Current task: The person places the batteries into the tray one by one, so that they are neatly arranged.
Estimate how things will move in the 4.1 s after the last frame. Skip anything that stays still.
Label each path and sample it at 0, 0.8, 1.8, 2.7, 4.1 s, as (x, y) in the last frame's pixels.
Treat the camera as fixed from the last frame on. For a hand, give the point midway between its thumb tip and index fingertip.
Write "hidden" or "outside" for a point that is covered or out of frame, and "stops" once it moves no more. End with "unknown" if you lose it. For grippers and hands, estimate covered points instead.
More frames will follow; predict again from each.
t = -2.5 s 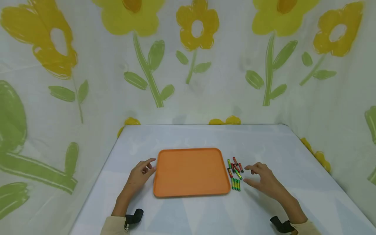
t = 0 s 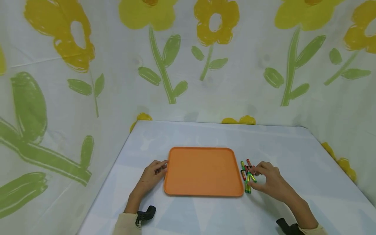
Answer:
green and yellow battery: (248, 178) (239, 172) (227, 171) (215, 170) (193, 169)
right hand: (248, 180) (239, 176) (227, 174) (215, 174) (193, 173)

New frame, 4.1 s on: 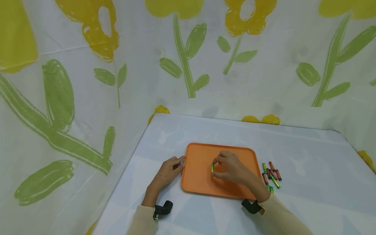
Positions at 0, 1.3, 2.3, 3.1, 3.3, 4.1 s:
green and yellow battery: (212, 168) (200, 165) (191, 164) (188, 163) (187, 163) (191, 164)
right hand: (212, 172) (198, 168) (191, 167) (187, 166) (186, 166) (198, 160)

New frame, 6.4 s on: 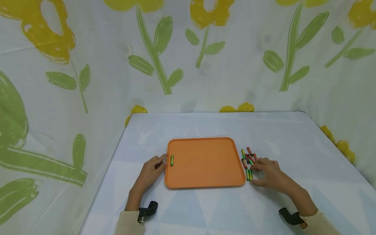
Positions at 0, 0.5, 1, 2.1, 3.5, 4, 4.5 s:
green and yellow battery: (251, 175) (249, 168) (240, 160) (212, 156) (191, 158) (186, 158) (181, 159)
right hand: (250, 178) (248, 172) (239, 165) (211, 159) (190, 162) (185, 163) (180, 163)

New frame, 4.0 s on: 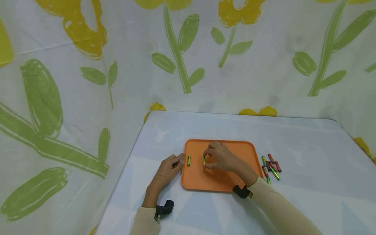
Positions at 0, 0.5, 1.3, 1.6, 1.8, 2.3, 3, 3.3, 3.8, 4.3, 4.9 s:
green and yellow battery: (204, 160) (200, 160) (196, 160) stops
right hand: (203, 164) (199, 164) (194, 164) (193, 164) (192, 164) (193, 163) (218, 164) (229, 165) (244, 169) (258, 176) (267, 181)

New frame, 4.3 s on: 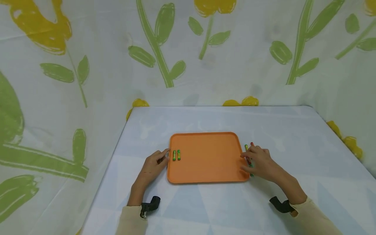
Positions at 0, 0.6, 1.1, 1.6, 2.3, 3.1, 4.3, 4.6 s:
green and yellow battery: (251, 171) (251, 171) (252, 169) (252, 169) (242, 161) (230, 156) (214, 153) (210, 152)
right hand: (241, 165) (248, 169) (251, 172) (251, 172) (242, 164) (229, 160) (212, 156) (209, 155)

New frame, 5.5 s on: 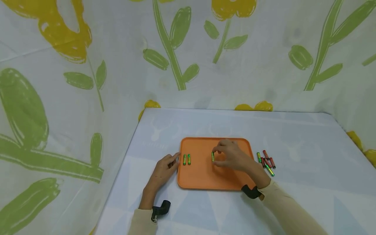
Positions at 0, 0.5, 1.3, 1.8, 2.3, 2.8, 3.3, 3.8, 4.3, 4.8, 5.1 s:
green and yellow battery: (213, 157) (207, 157) (198, 159) (194, 158) stops
right hand: (212, 160) (206, 160) (197, 162) (193, 162) (192, 162) (202, 159) (228, 161) (250, 165) (264, 169) (269, 171) (270, 171)

